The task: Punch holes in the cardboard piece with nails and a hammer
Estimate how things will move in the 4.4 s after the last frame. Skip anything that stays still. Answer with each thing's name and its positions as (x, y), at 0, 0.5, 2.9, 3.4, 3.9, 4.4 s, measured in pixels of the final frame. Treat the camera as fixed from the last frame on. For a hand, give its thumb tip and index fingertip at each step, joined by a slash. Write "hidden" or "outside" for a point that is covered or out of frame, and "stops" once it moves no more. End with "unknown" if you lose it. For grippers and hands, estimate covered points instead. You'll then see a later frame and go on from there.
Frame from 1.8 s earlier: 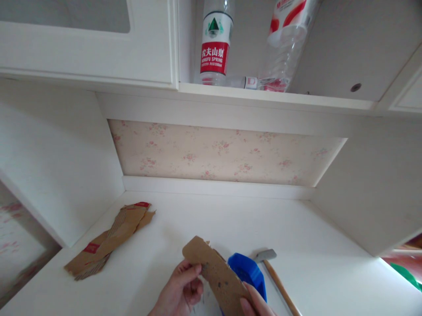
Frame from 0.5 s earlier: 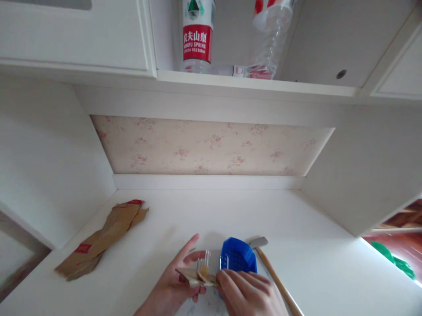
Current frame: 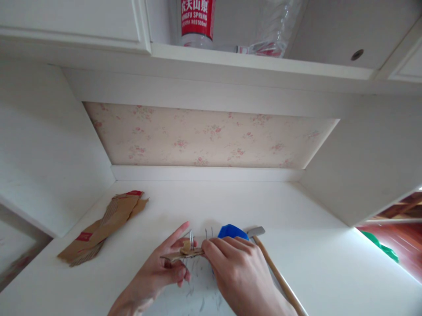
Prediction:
perforated cardboard piece: (191, 255) (198, 241) (192, 237) (227, 208) (237, 221) (233, 232)
small bunch of nails: (191, 241) (198, 232) hidden (195, 233) (186, 236) (186, 238)
steel nail: (206, 234) (211, 228) (211, 224) (236, 202) hidden hidden
steel nail: (212, 233) (216, 228) (218, 226) (244, 206) hidden hidden
left hand: (189, 269)/(186, 225) (192, 253)/(190, 236) unknown
right hand: (211, 253)/(208, 259) (208, 242)/(210, 251) (214, 249)/(205, 236) (238, 222)/(232, 213) (240, 232)/(240, 225) (245, 235)/(241, 240)

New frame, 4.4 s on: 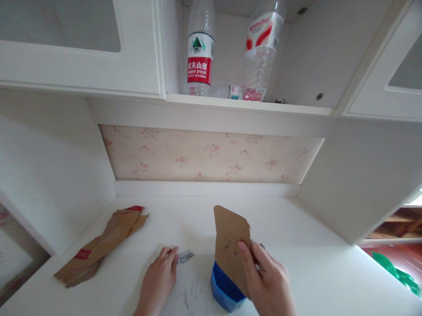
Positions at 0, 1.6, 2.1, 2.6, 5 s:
perforated cardboard piece: (231, 246) (194, 280) (205, 267) (230, 248) hidden
steel nail: hidden (204, 253) (191, 251) (182, 249) hidden
steel nail: hidden (212, 260) (225, 243) (240, 234) hidden
right hand: (242, 248)/(239, 254) (213, 308)/(204, 282) (234, 280)/(222, 261) (249, 267)/(241, 250) unknown

